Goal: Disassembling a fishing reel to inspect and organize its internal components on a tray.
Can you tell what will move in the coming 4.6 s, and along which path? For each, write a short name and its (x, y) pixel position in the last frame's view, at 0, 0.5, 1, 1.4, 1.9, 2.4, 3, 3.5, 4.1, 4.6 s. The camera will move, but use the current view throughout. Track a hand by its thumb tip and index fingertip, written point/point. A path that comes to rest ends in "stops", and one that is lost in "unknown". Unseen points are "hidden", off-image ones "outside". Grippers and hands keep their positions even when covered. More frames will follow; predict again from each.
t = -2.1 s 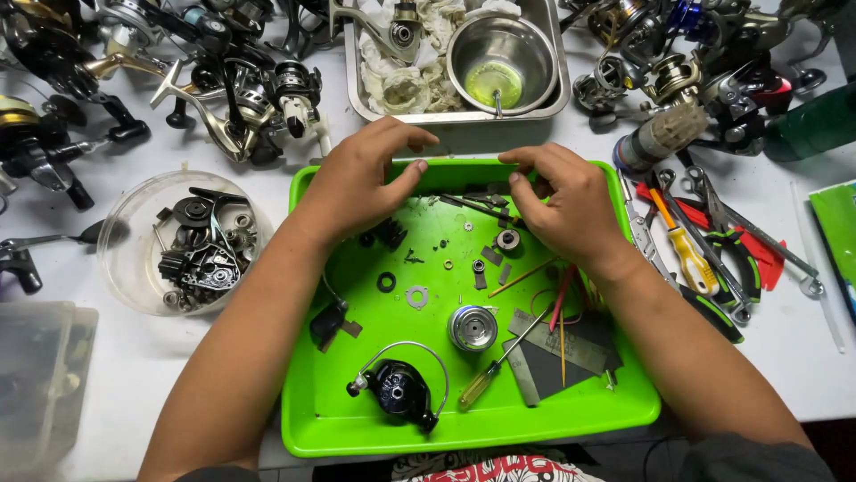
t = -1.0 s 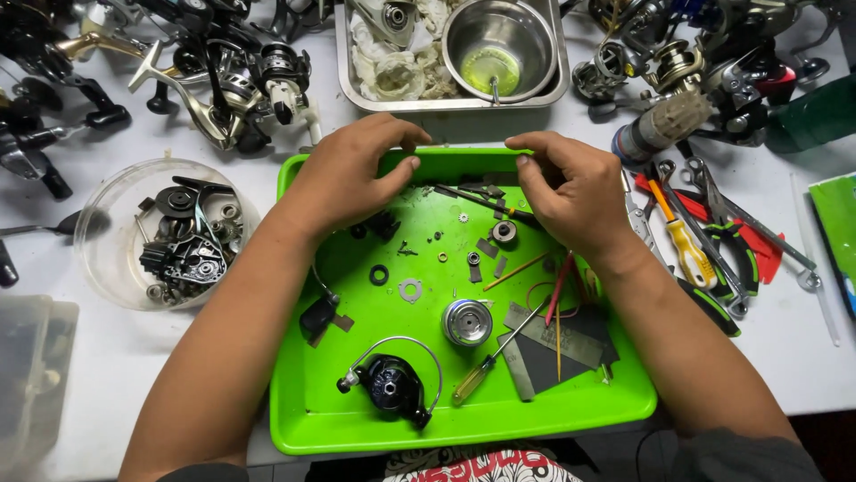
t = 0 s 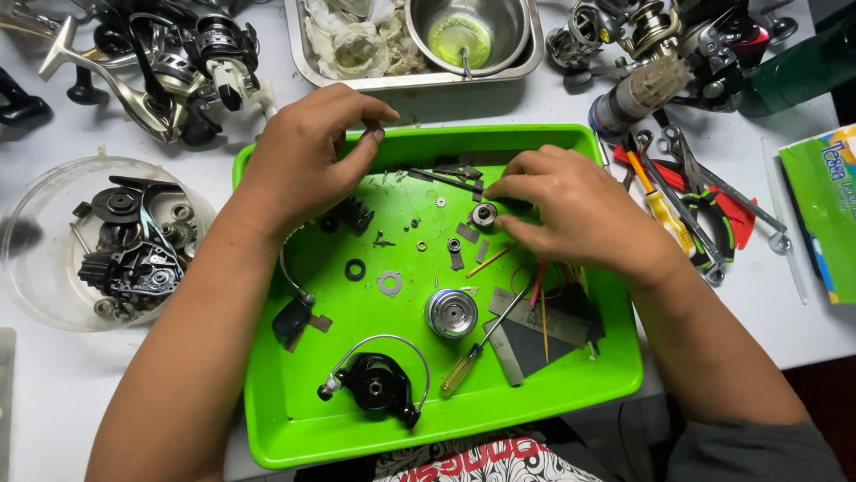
round black and silver clutch bearing: (484, 214) (481, 205) (481, 196) (462, 196) (486, 176) (552, 192) (508, 287) (497, 285) stops
silver reel spool: (452, 313) (452, 313) (452, 313) (452, 313) (452, 313) (452, 313) (452, 313) (452, 313) (468, 250) (473, 307)
left hand: (373, 135)/(392, 122) (376, 138)/(394, 124) (398, 153)/(408, 143) (437, 213)/(438, 178) (387, 161)/(376, 157) (364, 147)/(390, 132) (365, 131)/(387, 123) (351, 117)/(372, 100) (354, 114)/(370, 98) (350, 110)/(365, 80)
right hand: (497, 226)/(488, 194) (483, 225)/(477, 198) (485, 216)/(482, 191) (471, 218)/(460, 186) (499, 193)/(490, 164) (553, 215)/(550, 182) (510, 312)/(511, 284) (489, 326)/(474, 273) (489, 258)/(462, 208) (495, 332)/(454, 281)

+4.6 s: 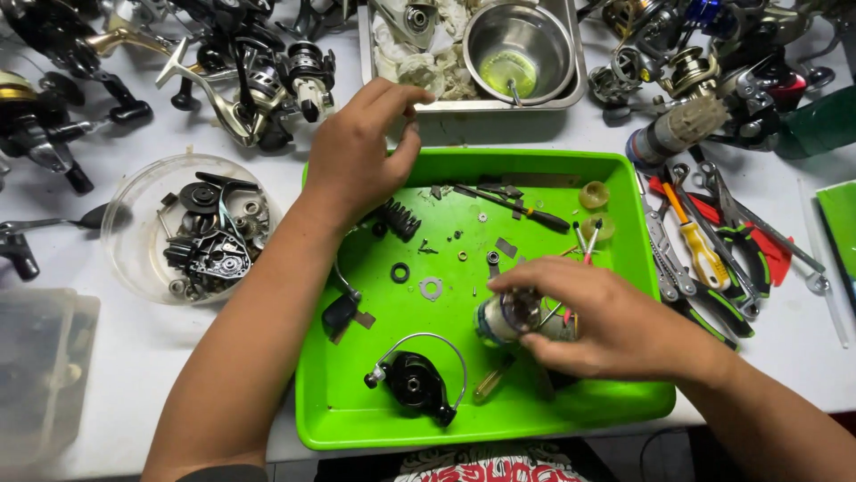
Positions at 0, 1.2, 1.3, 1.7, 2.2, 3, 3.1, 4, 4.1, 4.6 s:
silver reel spool: (508, 316) (488, 339) stops
reel crank handle with dark knob: (344, 288) (344, 288) (344, 288) (344, 288) (344, 288) (346, 298) (346, 288) (436, 187) (472, 171) (513, 170)
left hand: (410, 128)/(427, 103) (395, 100)/(395, 48) (398, 99)/(398, 53) (397, 102)/(399, 58) (396, 102)/(403, 66) (353, 231)/(340, 223) (353, 237)/(338, 230) (427, 155)/(423, 122) (462, 147)/(460, 120) (485, 170)/(487, 139)
right hand: (530, 339)/(495, 287) (522, 204)/(549, 225) (521, 203)/(554, 227) (524, 201)/(549, 221) (521, 204)/(542, 220) (525, 198)/(541, 214) (526, 196)/(544, 213) (540, 187)/(543, 193) (539, 192)/(520, 170) (511, 187)/(493, 181)

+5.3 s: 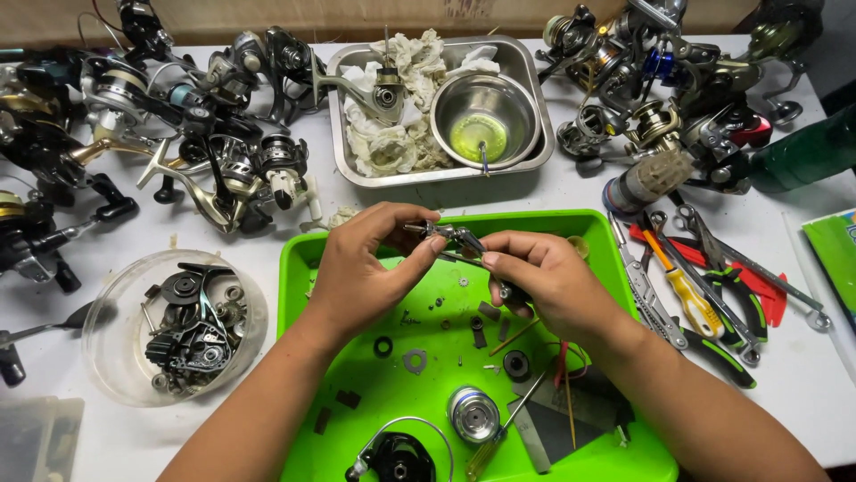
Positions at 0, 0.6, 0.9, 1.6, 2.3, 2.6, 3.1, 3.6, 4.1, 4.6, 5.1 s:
reel crank handle with dark knob: (471, 248) (470, 251) (471, 257) (478, 261) (494, 270) (496, 282) (492, 296) (469, 251) (470, 251) (455, 262) (352, 308)
left hand: (439, 241)/(434, 216) (437, 238)/(431, 219) (448, 256)/(443, 232) (465, 278)/(465, 263) (441, 268)/(450, 234) (457, 287)/(462, 272) (463, 296)/(464, 286) (446, 251)/(442, 228) (439, 254)/(442, 226) (419, 272)/(431, 250) (221, 358)/(217, 308)
right hand: (490, 259)/(469, 252) (490, 258)/(467, 253) (492, 257)/(468, 258) (490, 256)/(462, 245) (507, 267)/(475, 281) (505, 276)/(477, 294) (495, 284)/(473, 296) (492, 257)/(468, 257) (491, 256)/(467, 251) (478, 269)/(455, 258) (373, 302)/(363, 292)

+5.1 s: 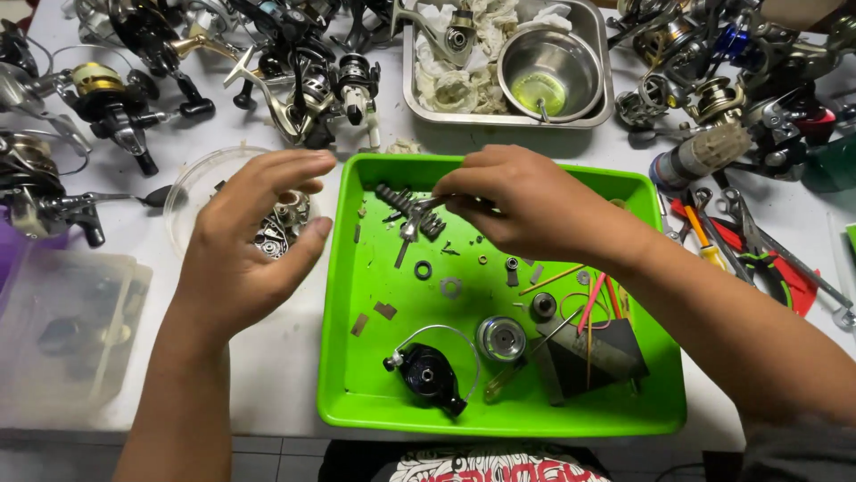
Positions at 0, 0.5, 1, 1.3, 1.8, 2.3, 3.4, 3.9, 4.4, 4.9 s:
reel crank handle with dark knob: (425, 210) (365, 251) (392, 218) stops
left hand: (323, 216)/(331, 167) (300, 228)/(308, 207) (374, 197)/(380, 175) (391, 184)/(387, 158) (221, 175)/(201, 136) (218, 196)/(210, 157) (219, 181)/(211, 148) (421, 183)/(431, 144) (562, 178)/(575, 147) (523, 154)/(542, 132)
right hand: (446, 207)/(436, 199) (390, 225)/(390, 229) (475, 209)/(510, 201) (564, 269)/(559, 236) (585, 252)/(585, 237) (585, 250)/(584, 233) (598, 229)/(597, 215) (591, 238)/(591, 223) (527, 270)/(529, 254) (516, 269)/(527, 256)

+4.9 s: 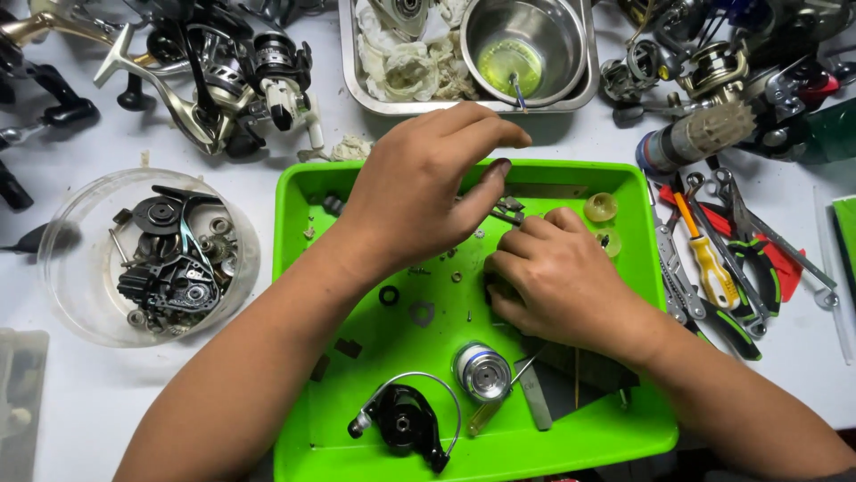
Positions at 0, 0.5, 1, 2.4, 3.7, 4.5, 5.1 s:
small silver ball bearing: (496, 269) (506, 261) (522, 246) (532, 241) (561, 161) (513, 197) (490, 206)
silver reel body with shaft: (405, 9) (405, 9) hidden outside (454, 207) stops
left hand: (496, 169)/(518, 142) (460, 67)/(461, 30) (436, 6)/outside outside (454, 237)/(482, 168) stops
right hand: (492, 287)/(504, 272) (512, 265)/(515, 250) (529, 256)/(530, 238) (541, 252)/(543, 235) (570, 181)/(575, 147) (521, 211)/(519, 185) (497, 215)/(498, 195)

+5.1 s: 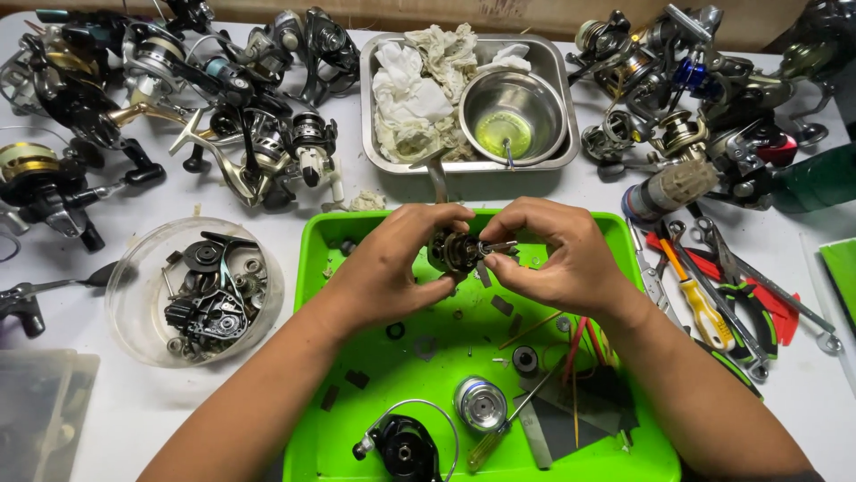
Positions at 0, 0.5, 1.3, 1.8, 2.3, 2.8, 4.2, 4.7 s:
small silver ball bearing: (481, 249) (476, 247) (474, 240) (474, 245) (482, 247) (576, 209) (739, 290) (572, 294)
silver reel body with shaft: (453, 249) (452, 250) (452, 246) (450, 247) (452, 250) (443, 240) hidden (396, 126)
right hand: (485, 255)/(485, 238) (483, 253)/(480, 234) (483, 255)/(481, 225) (478, 252)/(476, 234) (480, 253)/(488, 239) (578, 214)/(581, 198) (739, 307)/(746, 278) (575, 300)/(575, 287)

